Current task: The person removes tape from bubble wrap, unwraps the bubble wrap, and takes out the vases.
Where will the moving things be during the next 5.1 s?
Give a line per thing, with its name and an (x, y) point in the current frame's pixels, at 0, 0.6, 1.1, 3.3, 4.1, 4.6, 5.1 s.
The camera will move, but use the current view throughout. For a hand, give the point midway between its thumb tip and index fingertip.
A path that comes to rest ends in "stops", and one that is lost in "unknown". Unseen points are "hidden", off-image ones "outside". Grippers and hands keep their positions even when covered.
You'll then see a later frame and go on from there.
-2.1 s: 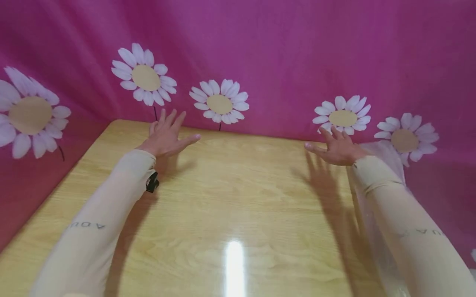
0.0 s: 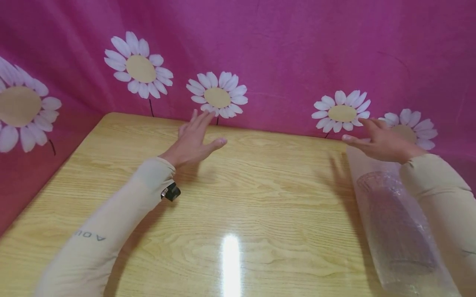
bubble-wrapped vase bundle: (392, 216) (392, 216) (392, 216) (392, 216) (391, 211) (385, 208) (376, 204)
left hand: (225, 126) (229, 131) (233, 133) (257, 142) (276, 149) (287, 155) (288, 158)
right hand: (350, 129) (370, 131) (382, 138) (394, 176) (386, 176) (382, 176) unknown

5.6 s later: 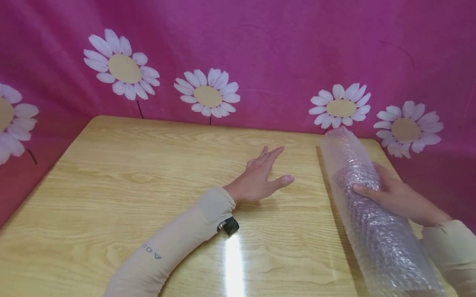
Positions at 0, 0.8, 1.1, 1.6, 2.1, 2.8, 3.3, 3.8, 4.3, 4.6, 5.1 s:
bubble-wrapped vase bundle: (368, 207) (361, 207) (360, 205) (357, 206) (352, 206) (341, 204) (325, 202) (311, 200) (303, 200) (298, 198) (290, 198)
left hand: (289, 161) (328, 172) (342, 178) (347, 184) (343, 186) (332, 185) (317, 183) (303, 183) (296, 182) (291, 182) (283, 181)
right hand: (360, 170) (353, 170) (353, 171) (351, 170) (346, 170) (335, 169) (321, 167) (307, 165) (300, 164) (296, 164) (287, 162)

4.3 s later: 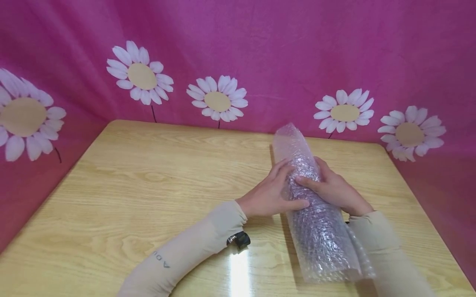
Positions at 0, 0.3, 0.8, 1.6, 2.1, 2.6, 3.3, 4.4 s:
bubble-wrapped vase bundle: (308, 199) (303, 198) (296, 197) (283, 197) (278, 198) (275, 201) (274, 204) (271, 207)
left hand: (301, 181) (296, 182) (289, 181) (277, 181) (271, 182) (268, 185) (268, 187) (268, 182)
right hand: (305, 165) (301, 165) (293, 163) (282, 163) (279, 164) (276, 165) (275, 168) (274, 170)

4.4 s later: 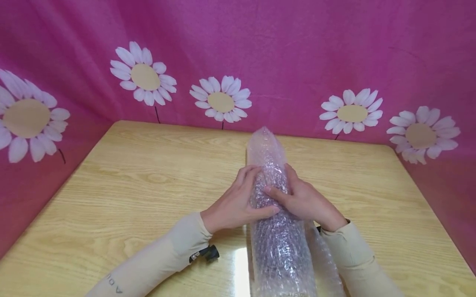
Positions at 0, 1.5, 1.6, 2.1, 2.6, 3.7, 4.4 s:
right hand: (278, 173) (278, 163) (278, 163) (277, 160) (279, 160) (279, 175) (279, 171)

